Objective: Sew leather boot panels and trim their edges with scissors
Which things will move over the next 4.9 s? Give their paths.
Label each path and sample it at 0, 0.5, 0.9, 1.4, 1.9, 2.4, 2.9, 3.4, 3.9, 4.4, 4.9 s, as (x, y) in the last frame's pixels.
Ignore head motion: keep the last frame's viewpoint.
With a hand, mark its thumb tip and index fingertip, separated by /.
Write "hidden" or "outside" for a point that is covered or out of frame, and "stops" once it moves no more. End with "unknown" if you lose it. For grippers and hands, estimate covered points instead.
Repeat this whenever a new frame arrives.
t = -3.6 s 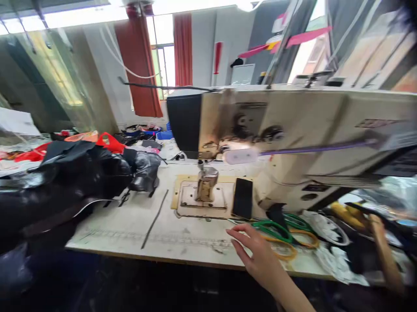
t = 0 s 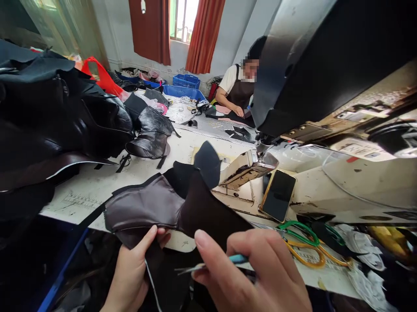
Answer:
brown and black leather boot panel: (179, 212) (171, 211) (171, 212) (170, 211) (170, 211) stops
small teal-handled thread snips: (215, 264) (179, 224) (175, 225) (174, 225) (171, 227) (172, 227) (171, 229) (172, 228) (166, 224) (165, 226) (166, 228)
right hand: (193, 263)/(181, 238) (179, 226)/(175, 219) (175, 227)/(171, 221) (172, 225)/(170, 223) (172, 226)/(172, 226) (171, 225)/(171, 224) (166, 237)/(168, 226) (168, 234)/(169, 226) (164, 227)/(166, 220) (161, 230)/(163, 223) (161, 238)/(165, 226)

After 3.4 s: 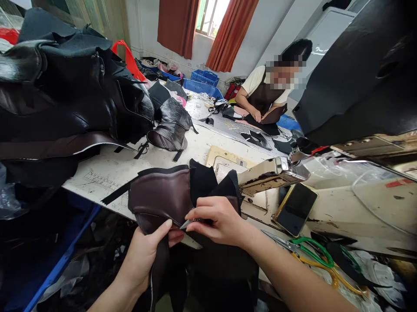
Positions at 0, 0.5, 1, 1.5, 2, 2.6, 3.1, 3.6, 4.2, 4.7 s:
small teal-handled thread snips: (190, 223) (185, 218) (183, 219) (184, 221) (190, 226) (192, 220) (193, 217) (194, 218) (193, 217) (179, 249)
right hand: (187, 229)/(186, 220) (183, 221)/(184, 213) (179, 223)/(181, 216) (181, 231)/(182, 219) (184, 236)/(189, 224) (188, 226)/(194, 219) (186, 228)/(189, 217) (187, 226)/(191, 217) (186, 225)/(191, 218) (173, 266)/(176, 247)

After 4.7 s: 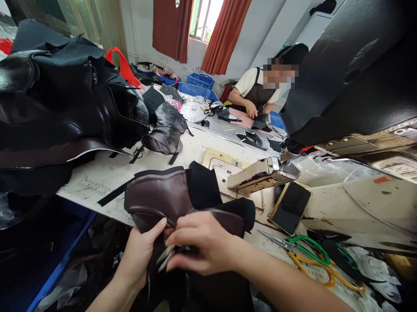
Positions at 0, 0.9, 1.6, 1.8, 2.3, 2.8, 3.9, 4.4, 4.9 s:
brown and black leather boot panel: (184, 206) (182, 208) (178, 206) (178, 206) (179, 204) (180, 207) (148, 184) (191, 215) (184, 213)
small teal-handled thread snips: (173, 252) (189, 224) (178, 218) (177, 219) (174, 222) (178, 220) (252, 182) outside (194, 224)
left hand: (171, 215)/(169, 217) (170, 218)/(170, 216) (164, 217)/(167, 217) (164, 218)/(167, 216) (165, 218)/(167, 221) (160, 212)/(166, 219) (123, 172)/(123, 174) (183, 258)/(193, 251) (173, 242)/(182, 226)
right hand: (166, 270)/(171, 251) (181, 236)/(189, 226) (174, 222)/(183, 218) (173, 222)/(182, 219) (173, 221)/(184, 220) (168, 238)/(177, 223) (243, 188)/(248, 182) outside/(237, 289) (190, 230)/(193, 224)

